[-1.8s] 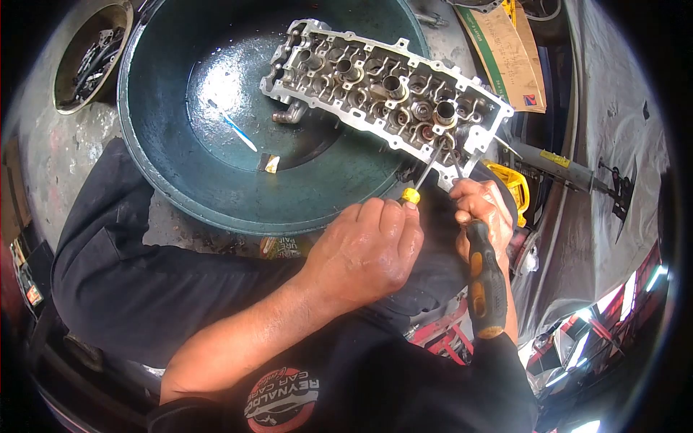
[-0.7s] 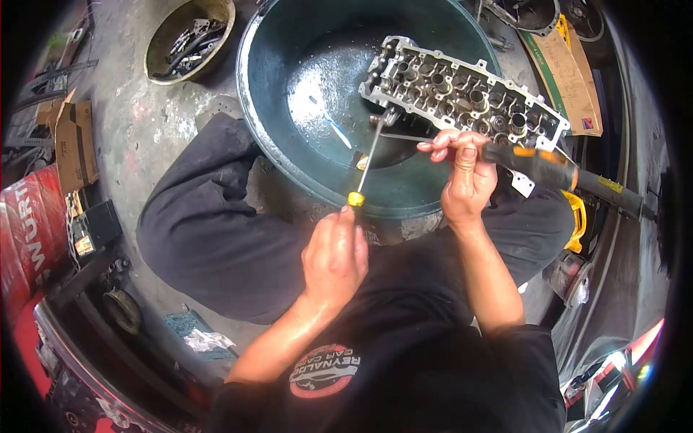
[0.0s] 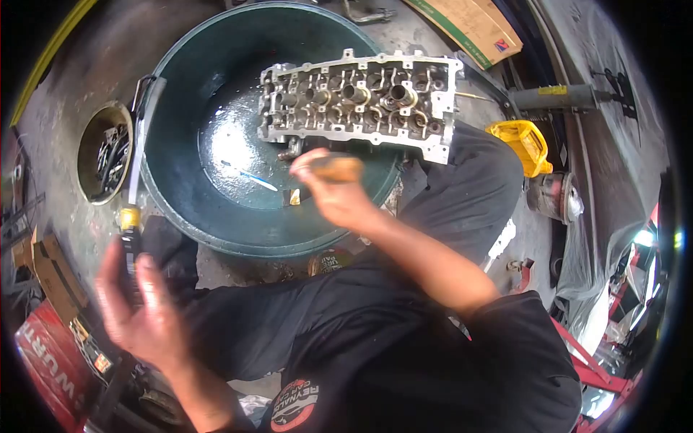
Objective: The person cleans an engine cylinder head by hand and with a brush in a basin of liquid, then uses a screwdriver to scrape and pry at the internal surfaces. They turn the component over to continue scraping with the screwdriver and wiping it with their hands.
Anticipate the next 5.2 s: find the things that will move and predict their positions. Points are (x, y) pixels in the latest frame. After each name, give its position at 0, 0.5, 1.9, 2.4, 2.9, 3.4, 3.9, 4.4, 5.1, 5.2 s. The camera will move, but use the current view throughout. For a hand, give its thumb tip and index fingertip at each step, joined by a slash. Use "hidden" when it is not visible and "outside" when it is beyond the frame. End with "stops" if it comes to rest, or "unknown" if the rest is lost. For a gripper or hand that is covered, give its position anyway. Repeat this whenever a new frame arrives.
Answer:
aluminium engine cylinder head: (360, 102) (360, 102) (360, 102) (360, 102) (357, 104) (357, 110) (353, 108) stops
yellow and black flat screwdriver: (131, 208) (126, 193) (202, 171) (187, 182) (293, 229) (297, 217) (301, 215) stops
orange and black screwdriver: (319, 169) (224, 166) (479, 215) hidden hidden hidden hidden hidden hidden hidden
left hand: (138, 259)/(114, 241) (124, 239)/(110, 225) (194, 206)/(176, 190) (181, 223)/(165, 209) (300, 265)/(285, 238) (296, 251)/(282, 225) (301, 248)/(287, 222) (307, 250)/(292, 224) stops
right hand: (301, 171)/(297, 169) (226, 176)/(234, 170) (486, 234)/(494, 232) (546, 164)/(552, 157) (409, 76)/(422, 53) (417, 71)/(421, 62) (427, 66)/(426, 58) (445, 66)/(433, 53) stops

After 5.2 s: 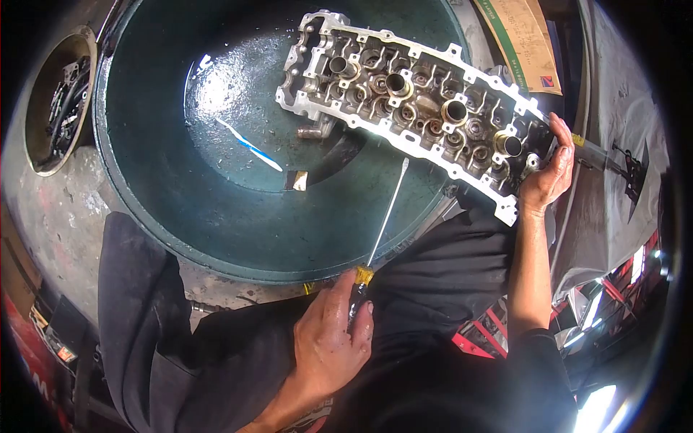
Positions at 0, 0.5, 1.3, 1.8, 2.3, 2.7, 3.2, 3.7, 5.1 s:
aluminium engine cylinder head: (414, 108) (416, 108) (446, 117) (446, 117) (446, 117) (447, 118) (438, 110) (424, 115) (432, 109)
yellow and black flat screwdriver: (369, 263) (369, 263) (374, 261) (483, 251) (487, 233) (162, 191) (104, 173) (144, 142) (166, 158)
left hand: (366, 308)/(350, 273) (366, 306)/(352, 273) (360, 300)/(360, 270) (446, 291)/(481, 262) (453, 269)/(486, 244) (126, 371)/(87, 280) (76, 244)/(66, 190) (102, 207)/(112, 150) (143, 260)/(152, 174)
right hand: (565, 148)/(551, 119) (569, 154)/(557, 120) (595, 202)/(598, 179) (554, 189)/(542, 169) (550, 190)/(534, 166) (541, 174)/(526, 154) (533, 176)/(524, 161) (530, 189)/(520, 175) (532, 182)/(521, 166)

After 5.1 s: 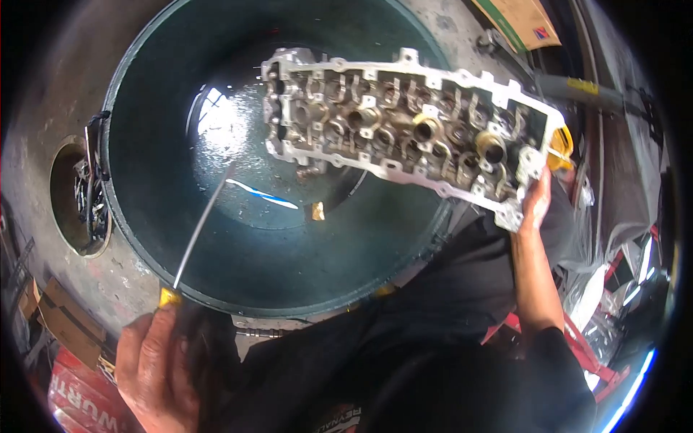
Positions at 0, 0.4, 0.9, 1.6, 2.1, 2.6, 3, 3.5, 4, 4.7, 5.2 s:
aluminium engine cylinder head: (406, 128) (434, 141) (441, 157) (441, 157) (468, 162) (486, 168) (458, 153) (463, 152) (472, 143) (472, 144) (465, 139)
yellow and black flat screwdriver: (174, 286) (177, 285) (167, 294) (187, 299) (280, 312) (284, 304) (270, 298) (257, 286) (399, 134) (439, 110) (470, 59)
left hand: (181, 343)/(169, 302) (174, 346)/(166, 313) (172, 355)/(154, 323) (189, 362)/(171, 332) (281, 367)/(280, 349) (288, 361)/(284, 343) (272, 353)/(264, 332) (266, 332)/(250, 306) (445, 154)/(429, 132) (480, 145)/(457, 129) (512, 79)/(504, 62)
right hand: (542, 165)/(528, 149) (533, 149)/(520, 132) (534, 148)/(523, 128) (533, 146)/(519, 128) (534, 149)/(521, 131) (573, 158)/(574, 142) (522, 90)/(516, 78) (526, 82)/(522, 67) (538, 80)/(522, 68) (534, 78)/(521, 59) (533, 80)/(519, 59)

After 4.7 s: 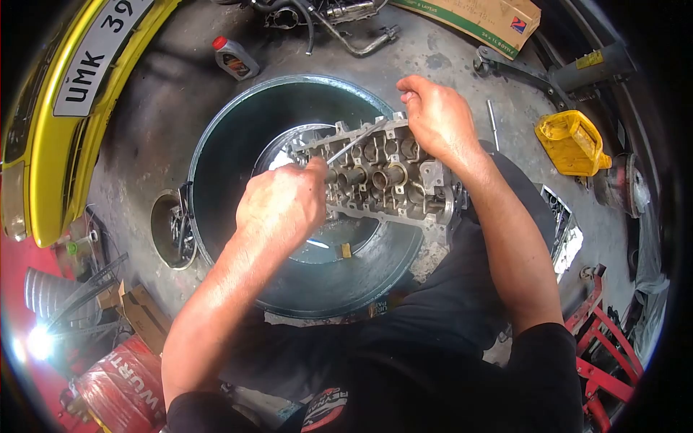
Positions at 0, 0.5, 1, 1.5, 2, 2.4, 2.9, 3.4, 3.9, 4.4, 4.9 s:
aluminium engine cylinder head: (374, 176) (370, 174) (370, 177) (359, 178) (337, 192) (318, 198) (343, 181) (335, 169) (347, 182) (356, 172) (355, 173)
yellow and black flat screwdriver: (321, 166) (312, 131) (306, 150) (230, 220) (253, 238) (277, 227) stops
small stubby paintbrush: (344, 251) (344, 251) (344, 251) (344, 251) (344, 251) (344, 251) (327, 231) (320, 201) (309, 150) (327, 137) (331, 135)
left hand: (309, 182)/(310, 176) (286, 146)/(287, 138) (292, 160)/(292, 160) (223, 232)/(225, 221) (253, 238)/(253, 241) (287, 227)/(284, 221) (322, 233)/(320, 231) (288, 138)/(282, 138) (309, 154)/(306, 149) (330, 146)/(331, 135) (330, 140)/(330, 133)
right hand: (411, 96)/(403, 86) (413, 98)/(400, 87) (417, 100)/(402, 89) (390, 113)/(395, 109) (339, 120)/(344, 108) (368, 243)/(367, 235) (403, 164)/(405, 141) (402, 171)/(399, 152) (397, 172)/(396, 156) stops

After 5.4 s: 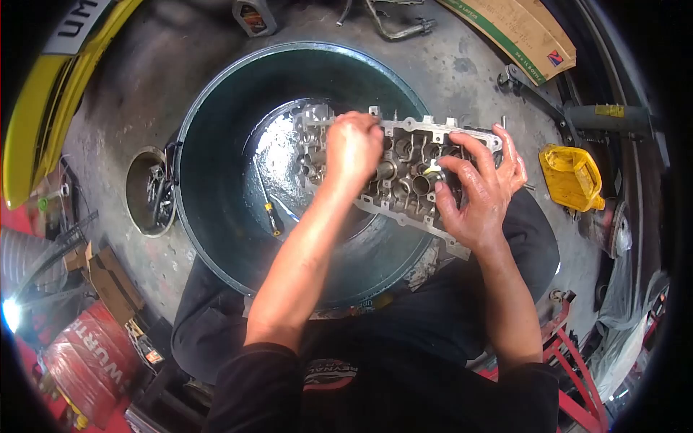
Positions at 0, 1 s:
aluminium engine cylinder head: (398, 173) (433, 165)

